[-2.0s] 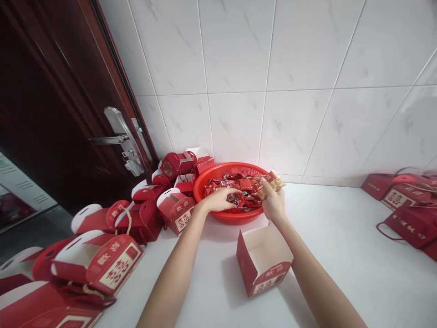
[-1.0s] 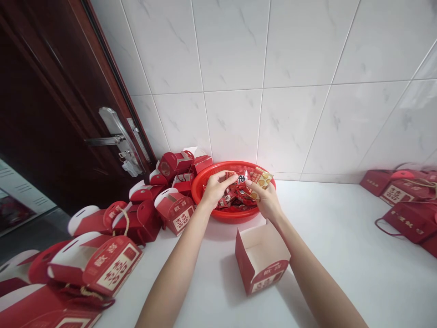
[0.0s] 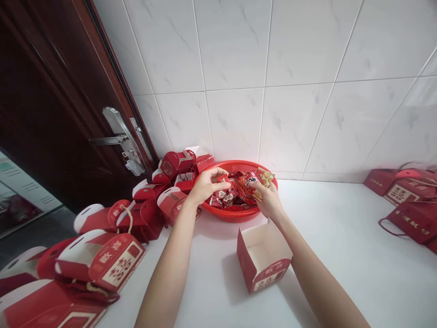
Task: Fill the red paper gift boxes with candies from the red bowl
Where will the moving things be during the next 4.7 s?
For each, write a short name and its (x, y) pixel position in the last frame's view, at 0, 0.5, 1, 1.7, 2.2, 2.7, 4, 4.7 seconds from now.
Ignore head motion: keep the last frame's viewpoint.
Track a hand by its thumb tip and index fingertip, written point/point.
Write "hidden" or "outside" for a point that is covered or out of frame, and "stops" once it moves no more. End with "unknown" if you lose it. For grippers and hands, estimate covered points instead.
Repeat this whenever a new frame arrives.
bunch of red and gold wrapped candies: (262, 181) (261, 182) (275, 179) (272, 181) (274, 182) stops
left hand: (232, 185)/(228, 177) (243, 185)/(237, 168) (218, 182)/(223, 175) (219, 190)/(219, 180) (248, 207)/(260, 205) (234, 186)/(248, 181) (250, 201)/(244, 198) (242, 200)/(248, 200)
right hand: (248, 181)/(252, 176) (246, 179)/(247, 175) (265, 171)/(269, 170) (263, 174)/(266, 172) (264, 174)/(266, 172) (266, 173)/(269, 171) stops

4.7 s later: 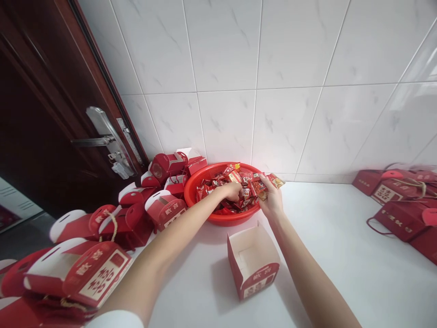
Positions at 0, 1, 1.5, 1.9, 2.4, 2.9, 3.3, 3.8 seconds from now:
left hand: (234, 203)/(240, 203) (242, 182)/(239, 185) (231, 202)/(231, 201) (224, 205)/(231, 196) (226, 203)/(229, 200) (235, 181)/(237, 181) (236, 177)/(237, 176) (239, 169)/(240, 168)
right hand: (259, 174)/(263, 175) (258, 175)/(262, 176) (258, 175)/(262, 176) (258, 175)/(262, 175) (258, 175)/(261, 175) (257, 175)/(261, 175) (255, 175)/(259, 175) (250, 178)/(253, 172)

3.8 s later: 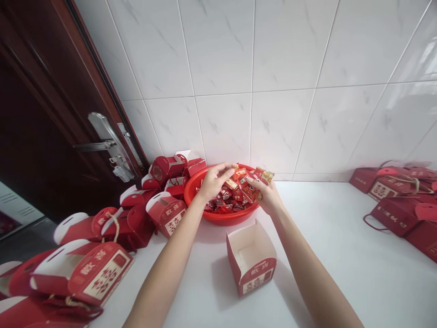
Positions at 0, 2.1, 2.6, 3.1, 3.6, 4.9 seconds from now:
small red paper gift box: (251, 259) (252, 261) (252, 263) (252, 266) (252, 268) (254, 254)
bunch of red and gold wrapped candies: (259, 179) (248, 230) (246, 238) (246, 256) hidden (258, 255)
left hand: (236, 169)/(238, 168) (235, 262)/(238, 242) unknown
right hand: (247, 177)/(250, 172) (233, 240)/(246, 226) (243, 237)/(240, 233) (247, 245)/(235, 251) (243, 255)/(238, 267) (276, 261)/(275, 236)

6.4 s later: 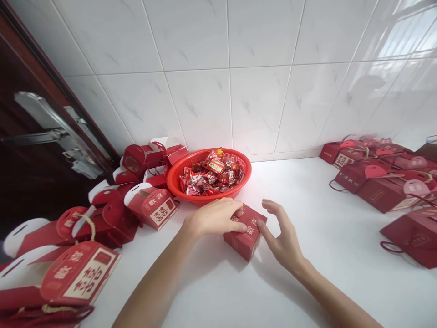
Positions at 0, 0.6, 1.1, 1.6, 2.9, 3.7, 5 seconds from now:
small red paper gift box: (246, 231) (279, 213) (369, 200) hidden hidden hidden hidden
red paper gift box with cord handles: (152, 206) (152, 206) (152, 206) (145, 211) (260, 229) (267, 234) (239, 246)
left hand: (248, 228)/(236, 221) (265, 212)/(261, 202) (184, 163)/(184, 159) (160, 172)/(161, 174) (262, 246)/(267, 257) (282, 270)/(280, 269) (240, 272)/(241, 221)
right hand: (259, 221)/(261, 206) (277, 212)/(274, 195) (347, 189)/(357, 184) unknown

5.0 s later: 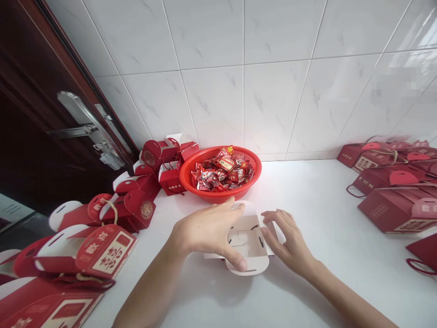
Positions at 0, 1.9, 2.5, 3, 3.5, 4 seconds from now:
red paper gift box with cord handles: (244, 242) (251, 235) stops
left hand: (244, 268)/(248, 219) (236, 163)/(228, 165) (226, 166)/(229, 170) (217, 155)/(213, 160) (206, 173)/(212, 170) (218, 183)/(219, 182)
right hand: (266, 227)/(265, 228) (280, 209)/(276, 205) (279, 210)/(273, 207) (274, 211)/(270, 210) (272, 211)/(269, 211) (271, 213)/(267, 213)

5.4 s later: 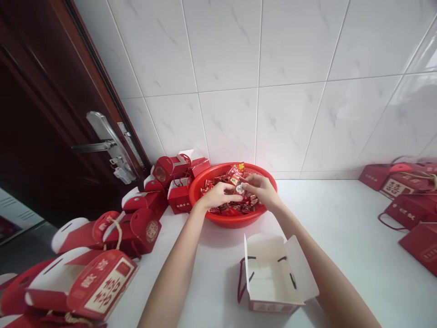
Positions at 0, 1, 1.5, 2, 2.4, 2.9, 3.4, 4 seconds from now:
bunch of dark red candies with white labels: (241, 189) (245, 183) (260, 181) (261, 176) (262, 177) (264, 175) (263, 174) (256, 179)
dark red candy with a white label: hidden hidden hidden (236, 205) (237, 202) (236, 194) (237, 198) (238, 188)
left hand: (245, 201)/(240, 200) (244, 189)/(238, 196) (242, 216)/(242, 205) (241, 215)/(239, 203) (237, 206)/(243, 200) (239, 198)/(240, 186) (236, 203)/(242, 198) (233, 194)/(239, 175)
right hand: (240, 185)/(246, 185) (246, 180)/(249, 183) (255, 174)/(256, 176) (256, 171)/(257, 173) (258, 174)/(259, 174) (261, 179)/(262, 174) (259, 178)/(262, 172) (254, 182)/(253, 173)

